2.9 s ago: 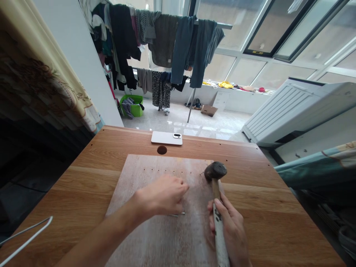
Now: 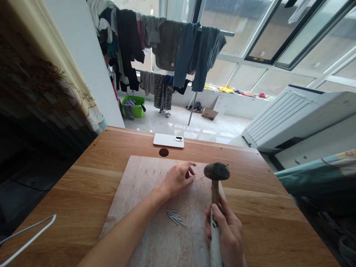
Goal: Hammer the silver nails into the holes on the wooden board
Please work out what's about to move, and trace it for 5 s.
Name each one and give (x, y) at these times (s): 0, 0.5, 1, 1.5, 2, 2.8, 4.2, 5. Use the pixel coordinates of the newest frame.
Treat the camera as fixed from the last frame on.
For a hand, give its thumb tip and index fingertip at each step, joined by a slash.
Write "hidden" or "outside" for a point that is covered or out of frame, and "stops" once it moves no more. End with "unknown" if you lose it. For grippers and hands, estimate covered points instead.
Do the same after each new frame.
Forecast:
black mallet with wooden handle: (215, 195) (217, 196) (218, 196) (219, 195) (218, 195) (219, 195) (200, 198) (232, 199)
silver nail: hidden hidden (184, 187) (182, 171) (181, 173) (184, 174) (184, 171) hidden
left hand: (194, 177)/(198, 167) (171, 217)/(177, 217) (180, 196)/(185, 198) (183, 171)/(185, 172) (183, 172)/(186, 173) (185, 176)/(187, 177) (181, 175)/(189, 171) (201, 179)/(204, 170)
right hand: (211, 202)/(206, 201) (213, 197)/(210, 207) (215, 197)/(210, 206) (215, 197)/(210, 206) (215, 197)/(210, 206) (216, 198)/(210, 207) (199, 209)/(193, 192) (227, 203)/(222, 207)

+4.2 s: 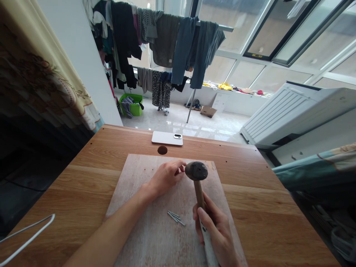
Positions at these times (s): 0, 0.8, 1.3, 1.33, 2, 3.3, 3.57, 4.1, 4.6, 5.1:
black mallet with wooden handle: (200, 195) (231, 196) (230, 195) (230, 195) (230, 195) (226, 193) (226, 192) (191, 190) (188, 191) (192, 190)
silver nail: (202, 173) (202, 173) (203, 171) (203, 171) (206, 167) (202, 174) stops
left hand: (180, 173)/(188, 168) (200, 176)/(203, 168) (201, 173)/(201, 169) (201, 173)/(201, 169) (201, 170)/(202, 170) (173, 169)/(175, 169) (173, 171)/(176, 173) (174, 172)/(177, 169) (174, 172)/(179, 166) (170, 183)/(174, 178)
right hand: (199, 206)/(192, 189) (227, 200)/(221, 203) (226, 200)/(218, 205) (226, 200)/(218, 205) (226, 200)/(218, 205) (222, 199)/(216, 204) (222, 198)/(218, 199) (191, 200)/(185, 185) (187, 202)/(182, 186) (192, 200)/(185, 186)

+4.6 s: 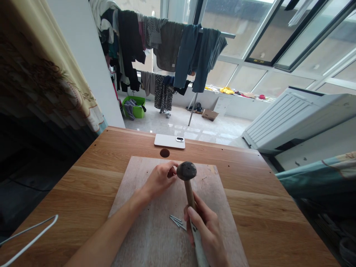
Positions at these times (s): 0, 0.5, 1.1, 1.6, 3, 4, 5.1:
black mallet with wooden handle: (190, 195) (194, 194) (200, 193) (200, 193) (184, 191) (181, 193) (197, 189)
left hand: (176, 175)/(181, 169) (172, 187)/(176, 182) (174, 220)/(180, 224) (168, 173)/(170, 173) (167, 174)/(172, 171) (166, 174)/(171, 170) (184, 231)/(185, 233)
right hand: (190, 206)/(184, 190) (195, 205)/(188, 189) (199, 202)/(192, 193) (198, 202)/(192, 190) (185, 202)/(180, 187) (180, 204)/(176, 187) (195, 196)/(189, 192)

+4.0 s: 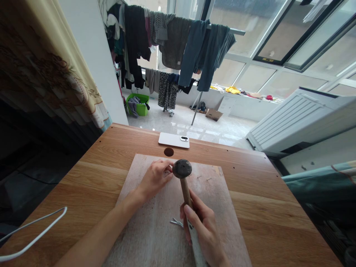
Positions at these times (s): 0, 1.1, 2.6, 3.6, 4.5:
black mallet with wooden handle: (186, 194) (204, 190) (203, 189) (182, 186) (175, 190)
silver nail: hidden (189, 229) (163, 167) (165, 170) (164, 167)
left hand: (171, 173)/(176, 169) (189, 232)/(189, 234) (166, 166)/(168, 166) (166, 171)/(168, 171) (164, 172)/(169, 167)
right hand: (185, 204)/(181, 187) (201, 198)/(194, 192) (200, 197)/(194, 186) (181, 194)/(177, 181) (174, 202)/(171, 185)

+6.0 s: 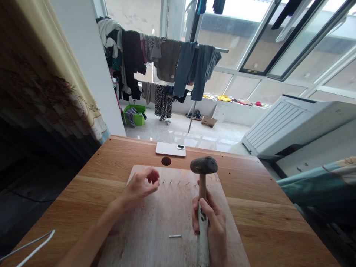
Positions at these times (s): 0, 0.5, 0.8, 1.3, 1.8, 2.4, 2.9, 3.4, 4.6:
black mallet with wooden handle: (202, 191) (177, 198) (179, 196) (172, 200) (169, 200) (171, 200) (172, 200) (173, 199) (168, 202)
left hand: (158, 183)/(159, 181) (155, 176)/(156, 178) (154, 179)/(157, 181) stops
right hand: (200, 197)/(195, 186) (175, 209)/(172, 194) (177, 207)/(174, 193) (168, 214)/(166, 194) (166, 215)/(163, 194) (167, 215)/(165, 195) (169, 215)/(168, 194) (168, 214)/(168, 194) (165, 217)/(165, 196)

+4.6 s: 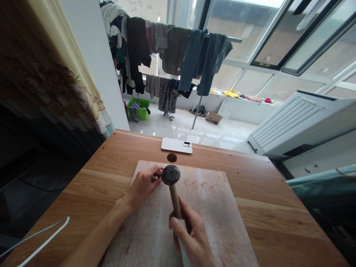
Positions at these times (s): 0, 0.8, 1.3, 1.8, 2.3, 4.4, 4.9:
black mallet with wooden handle: (175, 200) (209, 192) (207, 194) (200, 192) (197, 193) hidden (204, 229)
silver nail: (183, 236) (183, 236) (184, 221) (152, 173) (152, 175) (155, 176) (155, 176)
left hand: (161, 178)/(165, 175) (180, 225)/(183, 224) (174, 224)/(181, 225) (152, 175)/(156, 174) (152, 175)/(156, 175) (154, 178)/(157, 168) (125, 223)/(128, 206)
right hand: (172, 216)/(171, 193) (204, 198)/(200, 203) (202, 199)/(198, 205) (195, 199)/(190, 193) (194, 201)/(189, 189) unknown

